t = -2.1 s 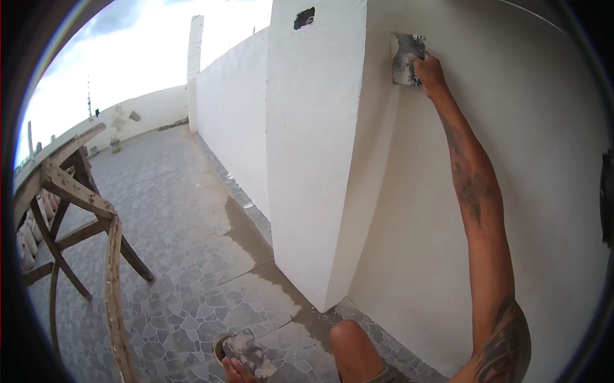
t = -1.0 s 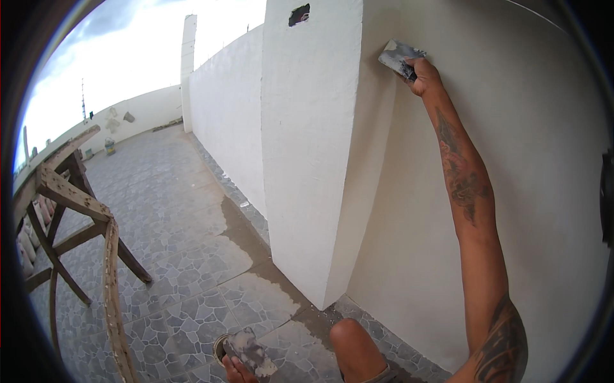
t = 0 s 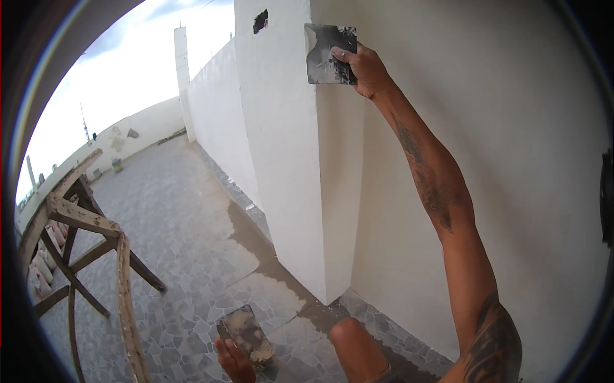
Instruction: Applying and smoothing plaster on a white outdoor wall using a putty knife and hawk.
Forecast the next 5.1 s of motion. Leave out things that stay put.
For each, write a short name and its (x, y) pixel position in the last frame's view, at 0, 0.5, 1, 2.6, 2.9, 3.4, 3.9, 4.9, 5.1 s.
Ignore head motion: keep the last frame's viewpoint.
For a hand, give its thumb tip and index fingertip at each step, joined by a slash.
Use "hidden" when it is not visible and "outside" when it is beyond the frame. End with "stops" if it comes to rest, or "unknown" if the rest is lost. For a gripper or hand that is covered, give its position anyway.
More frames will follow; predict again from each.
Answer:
dark steel putty knife with black grip: (330, 55) (340, 116) (372, 29) (365, 33) (370, 14) (339, 53) (296, 216) (280, 266) (284, 252)
shiny plaster-covered putty knife (hawk): (246, 337) (232, 343) (238, 346) (241, 353) (245, 353) (245, 347) (237, 333) (227, 324) (216, 293)
left hand: (228, 341)/(222, 333) (210, 349)/(204, 343) (213, 352)/(208, 346) (217, 357)/(213, 352) (221, 358)/(217, 353) (220, 353)/(217, 350) (217, 334)/(221, 327) (223, 308)/(217, 314) (216, 282)/(205, 284)
right hand: (336, 48)/(333, 45) (345, 109)/(339, 106) (372, 30)/(374, 30) (358, 47)/(360, 38) (361, 25)/(369, 26) (343, 67)/(343, 48) (306, 223)/(300, 209) (289, 266)/(285, 264) (294, 256)/(291, 254)

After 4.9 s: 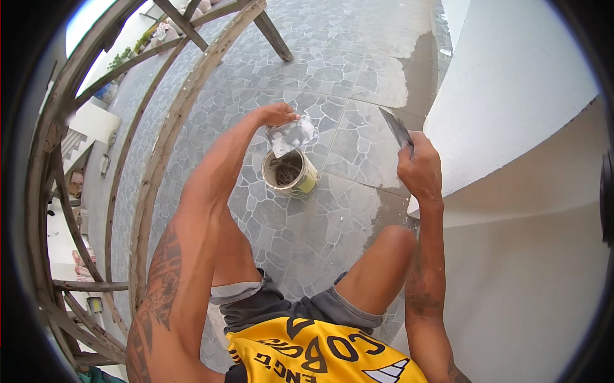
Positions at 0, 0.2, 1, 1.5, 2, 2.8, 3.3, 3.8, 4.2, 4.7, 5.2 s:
dark steel putty knife with black grip: (397, 131) (422, 122) (425, 133) (420, 132) (413, 193) (433, 238) (477, 316) outside (239, 362) (206, 337) (226, 305)
shiny plaster-covered putty knife (hawk): (292, 134) (307, 95) (313, 152) (329, 199) (332, 208) (372, 194) (410, 181) (394, 190) (379, 187) (364, 183) (351, 181)
left hand: (301, 116)/(294, 117) (314, 84)/(306, 78) (304, 141)/(304, 139) (332, 195)/(332, 200) (333, 199)/(332, 201) (406, 186)/(405, 187) (413, 171)/(417, 172) (399, 185)/(407, 188) (332, 196)/(332, 202) (332, 191)/(329, 196) (358, 186)/(357, 192)
right hand: (408, 144)/(407, 136) (429, 140)/(429, 134) (430, 140)/(431, 137) (434, 149)/(437, 148) (409, 209)/(413, 205) (435, 259)/(444, 245) (463, 344)/(493, 327) outside (232, 366)/(235, 368) (202, 343)/(203, 345) (222, 299)/(226, 307)

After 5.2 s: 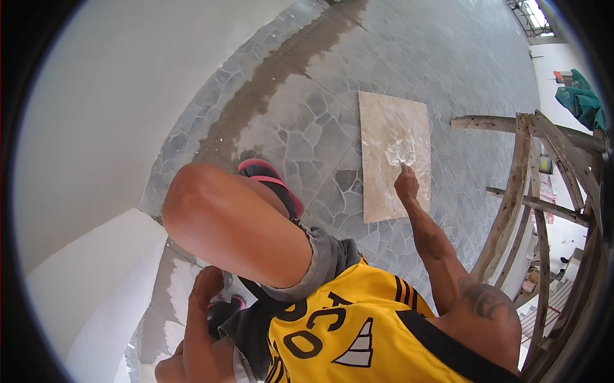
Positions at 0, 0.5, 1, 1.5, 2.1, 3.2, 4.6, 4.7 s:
dark steel putty knife with black grip: (402, 165) (390, 162) (387, 170) (394, 94) (150, 373) (125, 249) (106, 31) outside
shiny plaster-covered putty knife (hawk): (224, 281) (190, 286) (160, 283) (164, 288) (115, 283) (112, 315) (132, 322) (131, 320)
left hand: (218, 274)/(221, 266) (183, 287)/(165, 259) (145, 295)/(141, 282) (149, 297)/(141, 276) (138, 337)/(132, 306) (138, 355)/(103, 316) (119, 331)/(112, 315) (119, 330)/(113, 314)
right hand: (404, 173)/(403, 161) (391, 173)/(389, 160) (392, 168)/(386, 163) (418, 106)/(405, 74) (191, 365)/outside (158, 251)/(114, 256) (138, 17)/(106, 14) unknown

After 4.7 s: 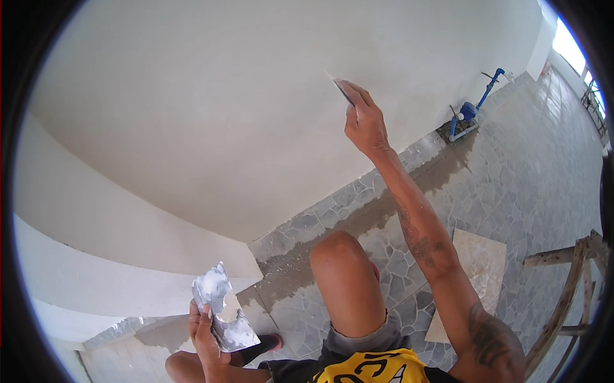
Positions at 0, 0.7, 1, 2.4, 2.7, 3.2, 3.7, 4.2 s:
dark steel putty knife with black grip: (341, 89) (346, 111) (340, 105) (354, 79) (347, 90) (356, 63) (314, 123) (317, 104)
shiny plaster-covered putty knife (hawk): (224, 307) (236, 283) (234, 284) (226, 309) (229, 307) (228, 306) (229, 303) (241, 273)
left hand: (206, 305)/(208, 293) (216, 281)/(218, 267) (217, 282)/(218, 269) (209, 305)/(205, 289) (212, 303)/(212, 291) (212, 304)/(211, 289) (212, 302)/(212, 288) (221, 272)/(223, 258)
right hand: (352, 109)/(339, 85) (345, 118)/(342, 103) (351, 104)/(351, 93) (359, 72)/(358, 64) (353, 84)/(354, 69) (366, 68)/(363, 59) (330, 125)/(310, 110) (334, 119)/(318, 97)

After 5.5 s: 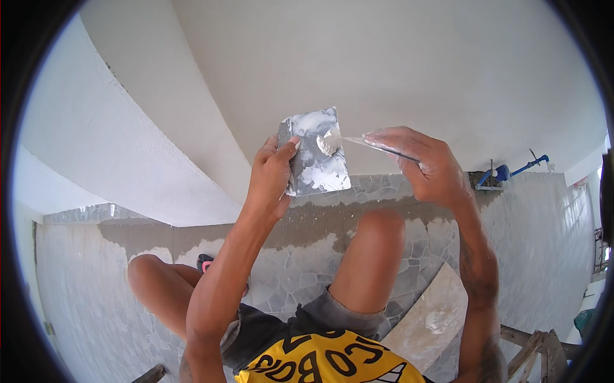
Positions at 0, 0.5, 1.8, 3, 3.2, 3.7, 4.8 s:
dark steel putty knife with black grip: (382, 147) (357, 156) (417, 86) (420, 101) (450, 79) (438, 84) (449, 69)
shiny plaster-covered putty knife (hawk): (315, 153) (294, 155) (340, 210) (335, 201) (336, 202) (334, 204) (322, 206)
left hand: (298, 140)/(295, 136) (281, 143)/(284, 135) (323, 201)/(321, 188) (318, 192)/(318, 179) (319, 192)/(320, 178) (316, 194)/(315, 180) (305, 194)/(304, 182)
right hand: (398, 155)/(376, 138) (367, 176)/(334, 166) (410, 99)/(418, 76) (416, 107)/(410, 89) (442, 93)/(449, 72) (423, 90)/(435, 75) (452, 83)/(450, 61)

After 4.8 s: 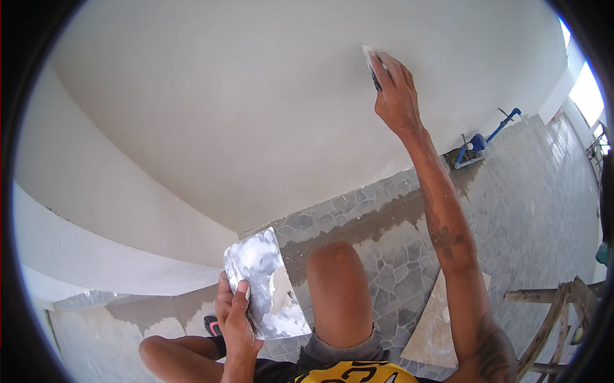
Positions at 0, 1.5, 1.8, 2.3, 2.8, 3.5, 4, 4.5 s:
dark steel putty knife with black grip: (375, 67) (359, 169) (311, 296) (305, 288) (285, 249) (291, 257) (249, 305) (457, 240)
shiny plaster-covered putty knife (hawk): (266, 285) (263, 266) (258, 273) (241, 286) (199, 306) (209, 287) (195, 306) (187, 286)
left hand: (244, 282)/(243, 264) (240, 269)/(244, 251) (239, 277)/(248, 261) (220, 286)/(228, 265) (182, 313)/(181, 287) (186, 293)/(180, 274) (173, 307)/(173, 296) (191, 311)/(167, 282)
right hand: (385, 81)/(373, 57) (371, 172)/(356, 158) (337, 301)/(306, 301) (322, 310)/(290, 314) (308, 260)/(281, 244) (315, 263)/(288, 250) (286, 301)/(250, 306) (455, 259)/(457, 246)

